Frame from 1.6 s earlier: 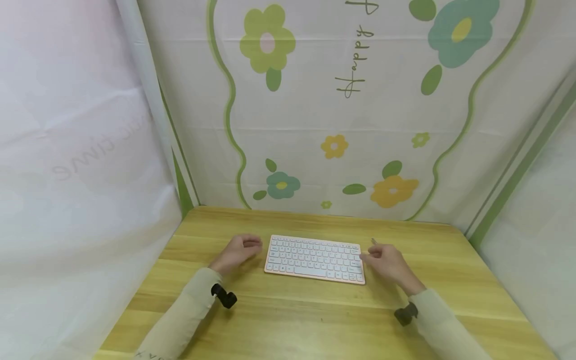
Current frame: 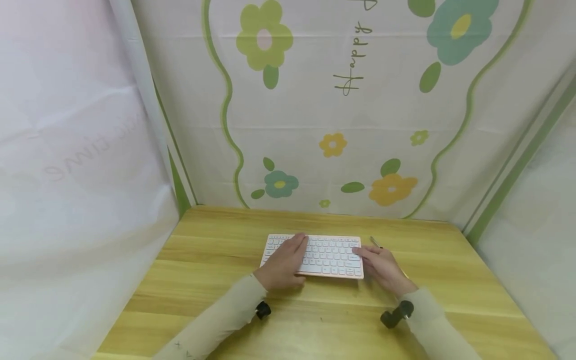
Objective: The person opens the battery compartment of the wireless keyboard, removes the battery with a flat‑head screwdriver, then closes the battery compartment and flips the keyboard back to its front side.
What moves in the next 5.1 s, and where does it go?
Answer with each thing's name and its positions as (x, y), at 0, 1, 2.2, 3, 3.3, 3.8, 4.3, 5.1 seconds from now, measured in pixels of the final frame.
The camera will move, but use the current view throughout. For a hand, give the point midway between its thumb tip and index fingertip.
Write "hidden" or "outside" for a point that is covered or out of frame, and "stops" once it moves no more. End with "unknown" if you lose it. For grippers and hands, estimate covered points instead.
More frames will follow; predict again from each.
pink wireless keyboard with white keys: (313, 255) (309, 252) (282, 219) (307, 235) (313, 247) (314, 258) (311, 263) (310, 265)
left hand: (306, 260) (329, 251) (277, 210) (264, 220) (265, 241) (267, 255) stops
right hand: (357, 250) (358, 243) (326, 256) (347, 242) (356, 240) (356, 257) stops

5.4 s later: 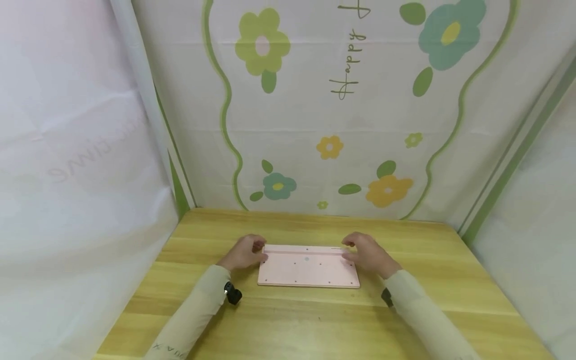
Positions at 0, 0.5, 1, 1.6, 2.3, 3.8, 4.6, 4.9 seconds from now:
right hand: (345, 252) (338, 254) (337, 254) (337, 255) (338, 253) (336, 242) (378, 237) (388, 249)

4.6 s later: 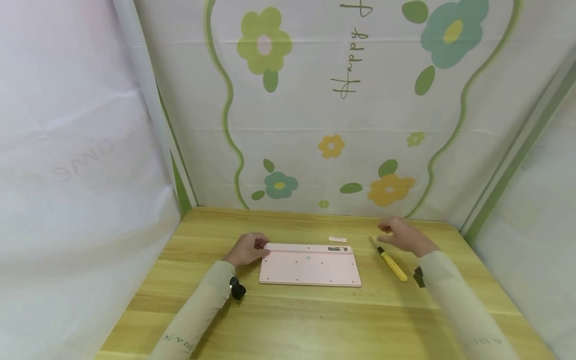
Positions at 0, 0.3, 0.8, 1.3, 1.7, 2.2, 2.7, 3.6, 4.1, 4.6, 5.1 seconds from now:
yellow-handled flat-head screwdriver: (390, 261) (390, 261) (387, 258) (386, 255) (388, 248) (380, 246) (366, 244) (345, 242) (354, 238) (368, 249) (379, 242)
right hand: (380, 236) (390, 249) (389, 263) (388, 263) (389, 255) (376, 252) (363, 249) (349, 243) (362, 242) (371, 253) (381, 248)

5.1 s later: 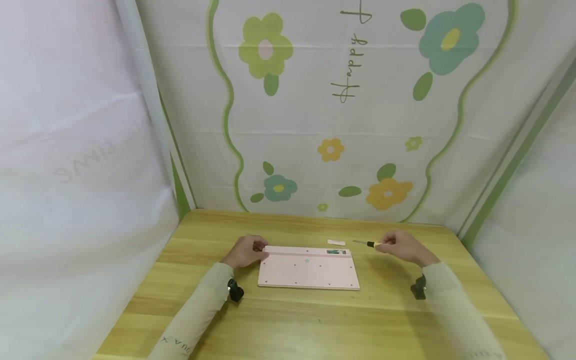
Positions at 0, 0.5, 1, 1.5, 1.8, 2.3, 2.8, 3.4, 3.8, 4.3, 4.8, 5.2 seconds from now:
yellow-handled flat-head screwdriver: (378, 245) (386, 254) (383, 261) (387, 265) stops
small green battery: (333, 251) (333, 251) (333, 251) (333, 251) (333, 251) (333, 251) (333, 252) (332, 252) (334, 243) (312, 235) (306, 237) (305, 238)
right hand: (380, 251) (390, 259) (388, 267) (387, 267) (383, 258) (348, 252) (339, 256) (338, 256) (341, 246) (317, 237) (310, 241) (312, 240)

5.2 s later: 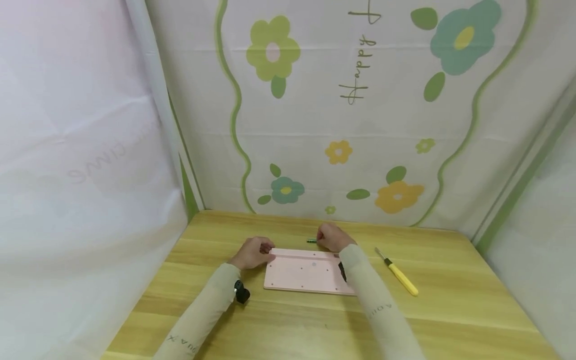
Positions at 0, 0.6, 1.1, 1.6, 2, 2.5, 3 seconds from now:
right hand: (319, 243) (348, 242) (348, 249) (351, 248) (355, 250) (350, 255) (349, 255)

